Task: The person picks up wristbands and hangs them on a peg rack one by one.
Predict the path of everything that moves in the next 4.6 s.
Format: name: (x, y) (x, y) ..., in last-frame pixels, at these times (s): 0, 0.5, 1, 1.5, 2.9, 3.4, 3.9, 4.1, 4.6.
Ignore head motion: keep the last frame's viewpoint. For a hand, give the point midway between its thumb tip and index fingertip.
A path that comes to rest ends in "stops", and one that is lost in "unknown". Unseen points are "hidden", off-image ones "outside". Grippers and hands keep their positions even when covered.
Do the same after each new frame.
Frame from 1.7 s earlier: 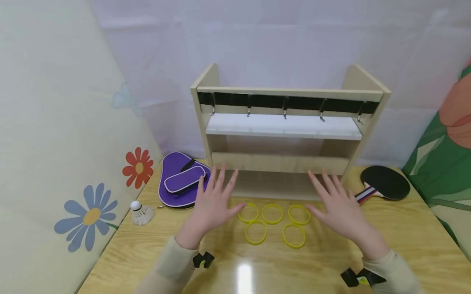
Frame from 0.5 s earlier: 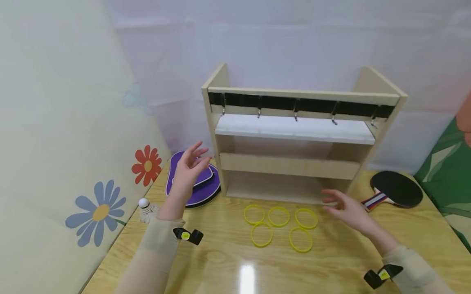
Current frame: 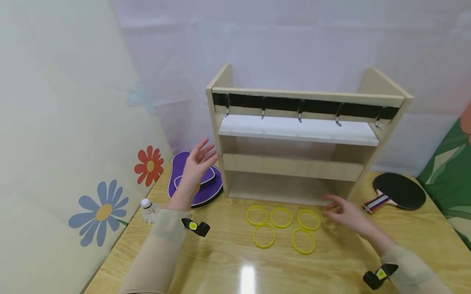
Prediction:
yellow wristband: (309, 219) (309, 219) (309, 219) (309, 219) (308, 217) (302, 216) (295, 211) (289, 208) (271, 187)
left hand: (198, 147) (208, 146) stops
right hand: (306, 204) (304, 209) (301, 213) (300, 215) (300, 211) (295, 209) (289, 205) (284, 202) (268, 183)

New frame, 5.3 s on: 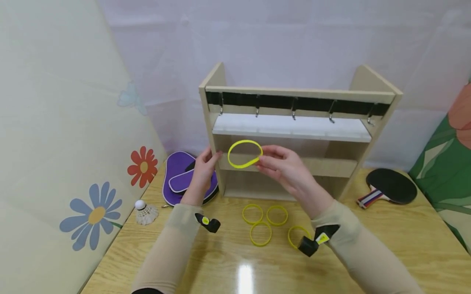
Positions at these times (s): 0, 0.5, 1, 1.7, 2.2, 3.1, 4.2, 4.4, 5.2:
yellow wristband: (245, 154) (237, 128) (229, 121) (226, 125) stops
right hand: (245, 154) (234, 135) (227, 130) (221, 135) (219, 138) (236, 151) (271, 193) (277, 198) (285, 210)

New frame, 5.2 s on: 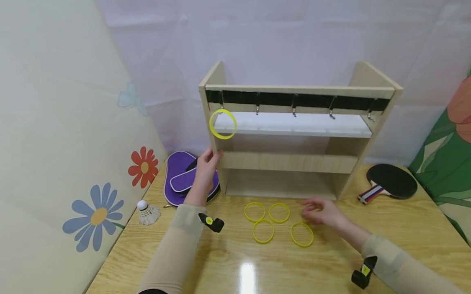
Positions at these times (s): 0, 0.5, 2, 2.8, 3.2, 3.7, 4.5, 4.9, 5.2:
yellow wristband: (302, 234) (302, 234) (298, 224) (290, 191) (282, 170) (271, 145) (263, 122) (260, 124) (259, 125)
right hand: (286, 208) (286, 214) (287, 214) (284, 185) (277, 165) (269, 144) (260, 128) (257, 131) (255, 132)

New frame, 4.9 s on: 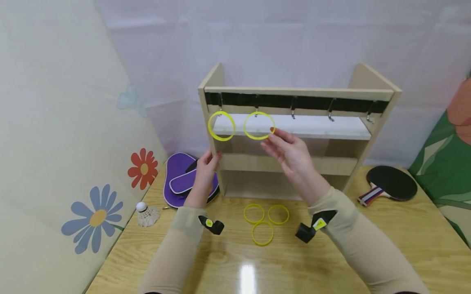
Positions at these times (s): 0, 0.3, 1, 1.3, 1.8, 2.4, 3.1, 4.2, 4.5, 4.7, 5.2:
yellow wristband: (278, 215) (278, 215) (278, 215) (278, 215) (278, 215) (278, 215) (278, 215) (282, 213) (283, 207) (285, 204) (292, 187)
right hand: (256, 133) (254, 133) (254, 144) (257, 156) (263, 177) (269, 194) (269, 204) (273, 203) (274, 199) (277, 196) (286, 181)

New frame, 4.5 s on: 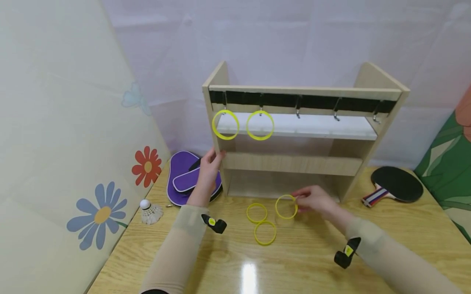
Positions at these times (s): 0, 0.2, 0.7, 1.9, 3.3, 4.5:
yellow wristband: (286, 207) (288, 203) (296, 187) (300, 138) (296, 128) (296, 128)
right hand: (278, 198) (280, 195) (289, 181) (296, 138) (289, 137) (270, 185)

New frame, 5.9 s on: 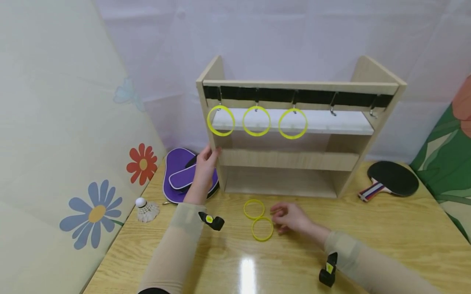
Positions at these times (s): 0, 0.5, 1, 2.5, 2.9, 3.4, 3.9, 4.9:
yellow wristband: (262, 229) (262, 229) (263, 228) (304, 179) (317, 160) (330, 136) (332, 123) (330, 125)
right hand: (256, 214) (254, 217) (254, 218) (297, 172) (311, 153) (326, 132) (329, 125) (322, 129)

